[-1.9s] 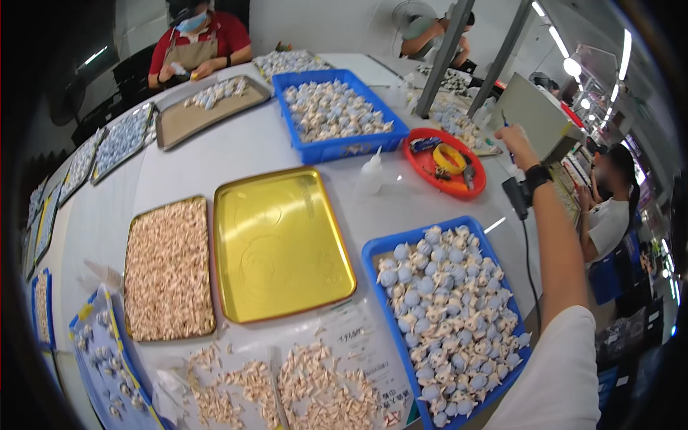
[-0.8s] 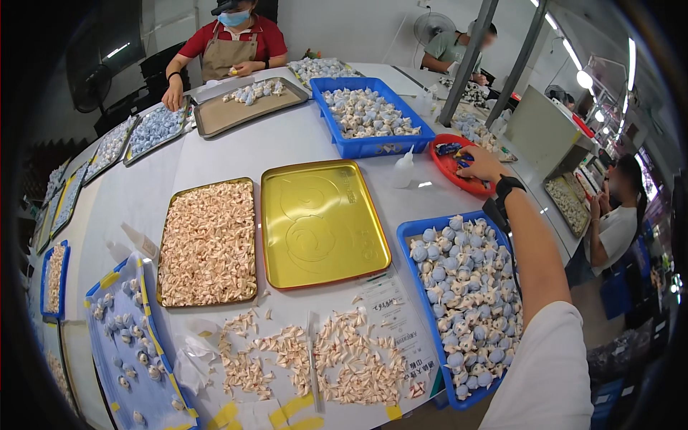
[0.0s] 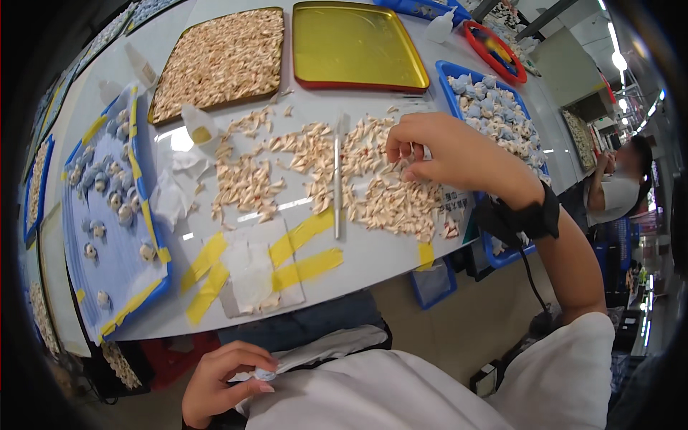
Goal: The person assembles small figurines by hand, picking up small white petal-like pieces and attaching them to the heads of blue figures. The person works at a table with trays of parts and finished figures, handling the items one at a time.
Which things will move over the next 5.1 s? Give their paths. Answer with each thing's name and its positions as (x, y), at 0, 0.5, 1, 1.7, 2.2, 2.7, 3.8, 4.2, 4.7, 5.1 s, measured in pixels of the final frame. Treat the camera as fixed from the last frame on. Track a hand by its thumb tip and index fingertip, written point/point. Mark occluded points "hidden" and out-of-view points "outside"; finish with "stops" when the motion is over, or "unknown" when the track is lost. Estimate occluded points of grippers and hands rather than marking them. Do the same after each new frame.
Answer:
blue-haired figurine head: (263, 374) (260, 371) (246, 356) (238, 345) (205, 347) (224, 341) (251, 356) (266, 369) (272, 362) (263, 355)
white petal-like ear piece: hidden hidden hidden hidden (328, 268) (277, 274) (263, 365) (281, 370) (277, 361) (276, 355)
left hand: (271, 390)/(272, 366) (268, 391)/(266, 362) (250, 386)/(251, 329) (250, 377)/(233, 322) (223, 388)/(194, 329) (236, 370)/(211, 327) (261, 383)/(244, 339) (266, 367)/(254, 349) (274, 373)/(261, 344) (278, 382)/(263, 338)
right hand: (409, 174)/(407, 157) (409, 162)/(414, 153) (408, 177)/(408, 165) (399, 290)/(398, 266) (317, 269)/(341, 255) (278, 279)/(284, 259) (262, 361)/(270, 354) (305, 349)/(275, 362) (281, 352)/(282, 350) (289, 357)/(288, 348)

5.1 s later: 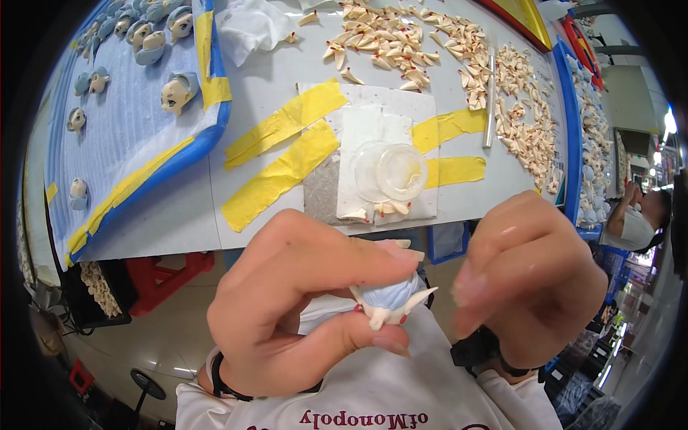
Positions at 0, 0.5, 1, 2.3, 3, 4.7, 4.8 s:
blue-haired figurine head: (387, 301) (395, 310) (389, 320) hidden hidden hidden hidden
white petal-like ear piece: (417, 300) (418, 313) (410, 316) hidden hidden hidden hidden
left hand: (408, 347)/(395, 269) (411, 358)/(399, 271) (403, 345)/(397, 284) (115, 168)/(128, 113) unknown
right hand: (439, 304)/(468, 288) (432, 310)/(446, 291) (432, 320)/(436, 302) (546, 149)/(550, 136) (595, 169)/(589, 165) (455, 178)/(450, 152) (455, 172)/(447, 148)

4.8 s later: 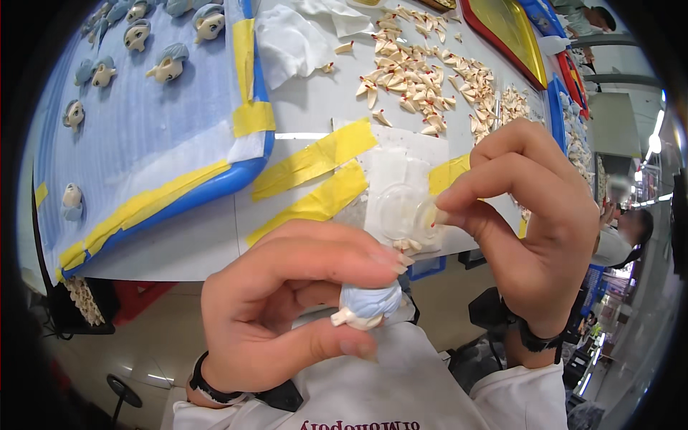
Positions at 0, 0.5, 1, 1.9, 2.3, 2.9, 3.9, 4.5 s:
blue-haired figurine head: (369, 303) (405, 333) (313, 307) (306, 306) (315, 314) (335, 317) (385, 327) (417, 323)
white petal-like ear piece: (436, 216) (426, 341) (325, 321) (314, 322) (321, 331) hidden (356, 321) hidden
white petal-like ear piece: hidden hidden hidden hidden (542, 233) (462, 211) (409, 331) (435, 325)
left hand: (392, 363)/(365, 263) (409, 355)/(396, 312) (380, 368)/(307, 269) (360, 373)/(282, 254) (366, 375)/(296, 261) (374, 365)/(330, 309) (407, 373)/(365, 284) (423, 341)/(431, 305)
right hand: (468, 215)/(469, 198) (426, 332)/(458, 326) (535, 140)/(534, 115) (537, 153)/(536, 130) (537, 250)/(542, 222) (468, 220)/(487, 207) (407, 323)/(442, 330) (442, 371)/(453, 284)

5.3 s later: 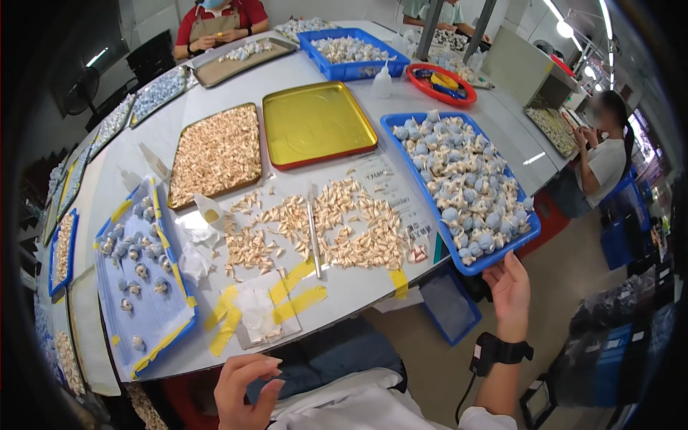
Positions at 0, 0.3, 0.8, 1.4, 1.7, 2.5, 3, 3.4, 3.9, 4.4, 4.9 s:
blue basket of figurine heads: (462, 185) (474, 195) (491, 186) (243, 45) (230, 79) (231, 82) (231, 82) (231, 82) (231, 82) hidden hidden
empty lined metal tray: (95, 349) (95, 349) (95, 349) (95, 349) (95, 349) (97, 327) hidden (394, 213) (475, 176) (419, 159) (419, 159)
blue-haired figurine head: (160, 285) (160, 285) (160, 285) (160, 285) (160, 285) (160, 285) (160, 285) (160, 285) (160, 285) (155, 295) (202, 348)
left hand: (282, 381)/(271, 367) (242, 390)/(234, 375) (252, 392)/(254, 383) (243, 404)/(244, 394) outside/(239, 425) (109, 387)/(121, 390) unknown
right hand: (510, 251)/(500, 252) (524, 258)/(518, 243) (571, 263)/(555, 241) (320, 45)/(318, 43) (289, 69)/(289, 67) (423, 236)/(402, 212) (396, 306)/(363, 256) (530, 241)/(514, 213) (518, 233)/(520, 228) (379, 215)/(380, 208) (368, 208)/(367, 200)

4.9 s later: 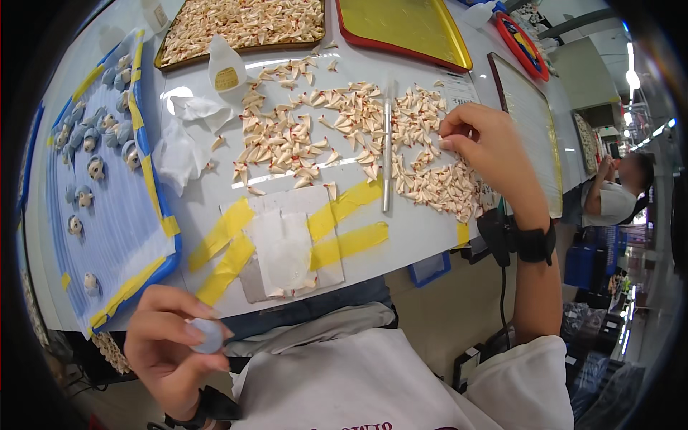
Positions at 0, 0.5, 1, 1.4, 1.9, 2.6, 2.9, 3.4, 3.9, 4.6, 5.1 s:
blue-haired figurine head: (205, 335) (267, 340) (240, 335) (238, 330) (282, 349) (229, 323) (226, 321) (220, 328) (220, 336) (237, 331) (262, 344)
white petal-like ear piece: hidden (467, 130) (393, 242) (312, 261) (293, 353) (244, 332) (242, 331) (236, 335) (217, 331) (230, 330) (255, 343)
white petal-like ear piece: (331, 190) (331, 190) (331, 190) (331, 190) (331, 190) (331, 190) (332, 194) (331, 213) (329, 243) (308, 264) (280, 346)
left hand: (228, 365)/(182, 318) (278, 366)/(256, 328) (257, 369)/(248, 311) (266, 382)/(244, 312) (292, 362)/(266, 324) (276, 351)/(222, 305) (272, 351)/(221, 300) (248, 350)/(210, 296) (266, 381)/(223, 327) (276, 373)/(243, 306) (274, 362)/(249, 314)
right hand: (454, 142)/(455, 132) (477, 133)/(474, 124) (396, 242)/(405, 227) (341, 250)/(330, 244) (302, 344)/(300, 348) (380, 176)/(365, 155) (362, 183)/(352, 173) (416, 234)/(404, 203) (363, 239)/(367, 226) (355, 261)/(336, 258) (296, 347)/(297, 344)

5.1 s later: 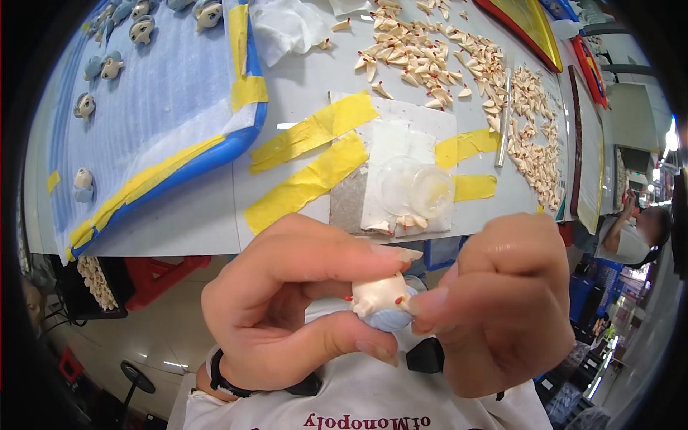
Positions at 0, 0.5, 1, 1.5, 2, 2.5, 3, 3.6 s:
blue-haired figurine head: (383, 300) (490, 291) hidden hidden hidden hidden hidden hidden
blue-haired figurine head: (83, 184) (83, 184) (65, 168) (303, 253) (332, 271) (310, 272) (336, 293) (377, 309)
white petal-like ear piece: hidden hidden hidden (555, 129) (573, 190) (519, 175) (439, 201) (405, 341)
left hand: (382, 330)/(346, 252) (440, 334)/(470, 295) (67, 171)/(63, 154) (345, 328)/(287, 239) (329, 314)/(303, 248) (313, 322)/(308, 231) (356, 345)/(327, 273) (381, 325)/(380, 280)
right hand: (414, 306)/(431, 301) (494, 339)/(517, 234) (584, 173)/(584, 149) (567, 134)/(568, 128) (570, 198)/(582, 182) (516, 180)/(537, 161) (466, 197)/(475, 175) (391, 340)/(433, 333)

